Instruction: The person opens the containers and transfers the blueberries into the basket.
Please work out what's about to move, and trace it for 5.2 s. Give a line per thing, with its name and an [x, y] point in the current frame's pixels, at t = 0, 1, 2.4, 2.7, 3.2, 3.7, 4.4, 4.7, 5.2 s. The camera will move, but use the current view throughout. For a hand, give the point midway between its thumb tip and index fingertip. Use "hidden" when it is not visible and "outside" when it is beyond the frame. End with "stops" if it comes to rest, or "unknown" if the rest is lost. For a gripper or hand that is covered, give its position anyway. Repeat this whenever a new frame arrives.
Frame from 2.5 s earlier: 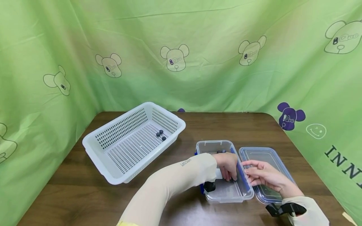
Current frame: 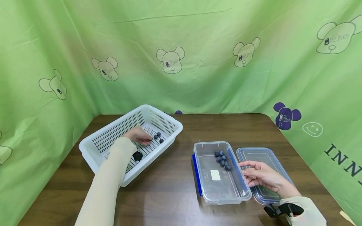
blueberry: [227, 168] [227, 168] [227, 168] [228, 168] [229, 169] [216, 139] [166, 116] [156, 131] [152, 142]
left hand: [162, 139] [181, 118] [238, 166] [239, 170] [239, 168] [225, 139] [174, 117] [165, 130] [160, 141]

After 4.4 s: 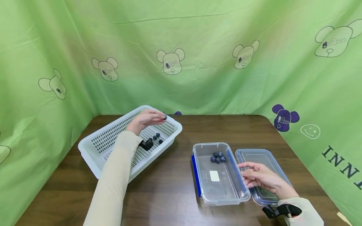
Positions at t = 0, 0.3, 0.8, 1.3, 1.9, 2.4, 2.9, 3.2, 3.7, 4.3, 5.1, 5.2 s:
blueberry: [165, 117] [155, 132] [151, 142] stops
blueberry: [213, 159] [213, 159] [213, 159] [213, 159] [213, 159] [213, 159] [213, 159] [212, 154] [211, 147] [209, 139] [158, 114] [152, 118]
left hand: [174, 118] [164, 130] [160, 142] [164, 131] [199, 126] [224, 147] [225, 158] [225, 161] [226, 162] [218, 140] [167, 116] [161, 119]

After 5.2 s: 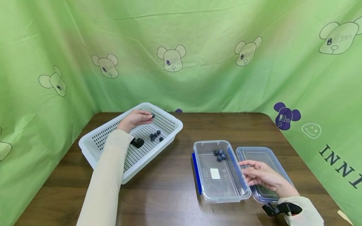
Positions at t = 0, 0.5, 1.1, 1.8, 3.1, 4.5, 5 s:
blueberry: [153, 116] [147, 134] stops
blueberry: [219, 158] [219, 158] [219, 158] [219, 158] [219, 165] [219, 149] [195, 132]
left hand: [162, 117] [156, 134] [164, 118] [205, 121] [231, 161] [229, 149] [204, 131]

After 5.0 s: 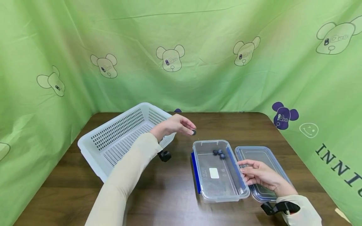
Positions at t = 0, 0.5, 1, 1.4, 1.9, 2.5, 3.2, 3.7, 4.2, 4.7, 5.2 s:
blueberry: [194, 132] [161, 119] [147, 134] [145, 141] stops
left hand: [203, 131] [171, 119] [157, 134] [156, 140] [156, 136] [175, 118] [218, 134] [228, 153] [230, 158] [235, 162] [230, 150]

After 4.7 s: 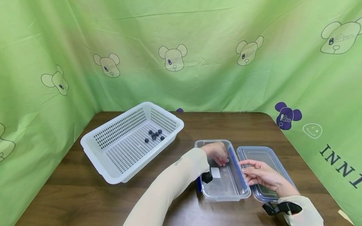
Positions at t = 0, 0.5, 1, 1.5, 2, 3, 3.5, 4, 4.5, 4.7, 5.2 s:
blueberry: [227, 160] [223, 149] [202, 127] [163, 116] [147, 134] stops
blueberry: [222, 152] [222, 152] [222, 152] [222, 152] [222, 152] [222, 152] [222, 152] [222, 152] [224, 157] [224, 159] [226, 164]
left hand: [237, 162] [232, 150] [211, 129] [173, 119] [158, 134] [166, 117] [198, 120] [227, 139] [232, 155] [234, 158] [237, 163]

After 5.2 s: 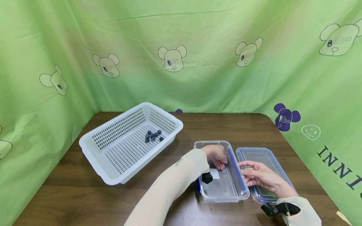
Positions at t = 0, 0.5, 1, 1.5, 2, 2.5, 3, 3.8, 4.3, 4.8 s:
blueberry: [225, 164] [228, 153] [213, 137] [173, 116] [154, 130] [151, 136] hidden hidden [148, 148] [148, 148]
left hand: [235, 164] [238, 154] [221, 137] [182, 117] [164, 131] [161, 136] [172, 122] [217, 135] [225, 154] [230, 159]

